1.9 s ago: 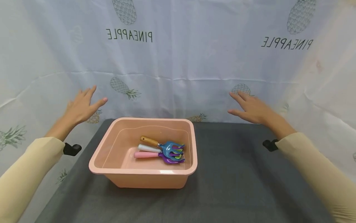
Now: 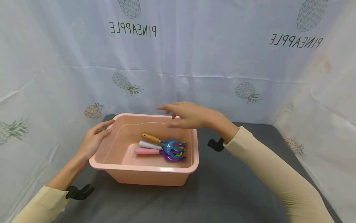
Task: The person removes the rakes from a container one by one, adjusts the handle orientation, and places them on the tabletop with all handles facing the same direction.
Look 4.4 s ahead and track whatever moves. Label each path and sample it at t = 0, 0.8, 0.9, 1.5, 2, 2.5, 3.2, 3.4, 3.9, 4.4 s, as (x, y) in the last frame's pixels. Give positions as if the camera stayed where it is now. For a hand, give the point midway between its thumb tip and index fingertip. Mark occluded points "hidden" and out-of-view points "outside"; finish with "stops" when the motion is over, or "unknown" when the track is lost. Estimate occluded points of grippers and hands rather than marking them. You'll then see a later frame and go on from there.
blue hand rake with wooden handle: (164, 144) (164, 144) (164, 144) (164, 144) (165, 144) (165, 149) (164, 151) (163, 151) (163, 149) (158, 144)
right hand: (160, 119) (144, 127) (145, 128) (143, 137) (143, 141) (144, 141) (148, 156) (148, 157) (143, 149) (139, 146)

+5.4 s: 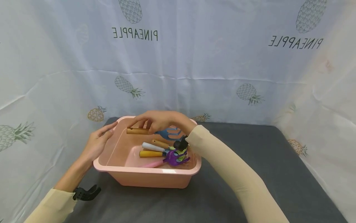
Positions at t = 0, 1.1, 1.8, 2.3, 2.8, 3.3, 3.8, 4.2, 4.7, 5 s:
blue hand rake with wooden handle: (159, 133) (207, 117) (230, 121) (233, 131) (229, 139) (227, 142) stops
right hand: (137, 131) (183, 114) (213, 115) (221, 125) (218, 134) (217, 138) (216, 139) (216, 139) (215, 139) (214, 134)

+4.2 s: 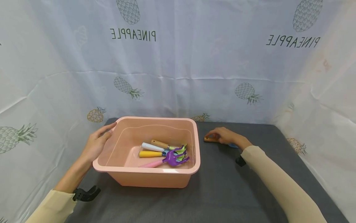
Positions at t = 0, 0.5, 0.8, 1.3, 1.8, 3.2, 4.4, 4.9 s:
right hand: (215, 138) (214, 138) (213, 133) (207, 119) (182, 115) (145, 154) (151, 165) (151, 167)

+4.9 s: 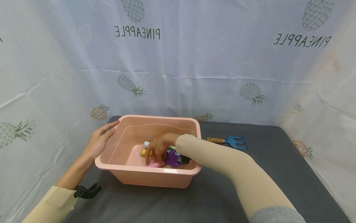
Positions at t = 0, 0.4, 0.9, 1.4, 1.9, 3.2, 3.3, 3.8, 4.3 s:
purple hand rake with pink handle: (166, 161) (165, 160) (160, 153) (160, 149) (160, 144) (156, 135) (156, 133) (157, 127) (166, 121)
right hand: (153, 167) (151, 165) (146, 158) (145, 152) (143, 145) (139, 135) (140, 134) (139, 127) (147, 120)

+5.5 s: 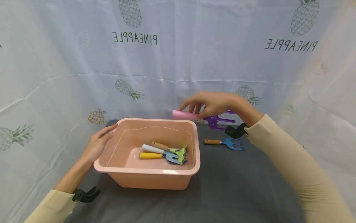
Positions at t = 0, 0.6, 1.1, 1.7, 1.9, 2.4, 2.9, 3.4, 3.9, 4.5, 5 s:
purple hand rake with pink handle: (206, 118) (227, 121) (236, 130) (238, 146) (237, 150) (233, 158) stops
right hand: (187, 116) (212, 118) (223, 127) (225, 144) (224, 148) (221, 158) (220, 158) (220, 159) (220, 159) (221, 145) (220, 131)

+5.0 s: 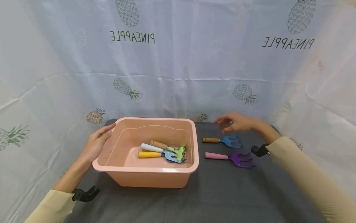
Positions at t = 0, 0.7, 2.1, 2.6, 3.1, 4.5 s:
right hand: (218, 129) (207, 117) (149, 139) (148, 145) unknown

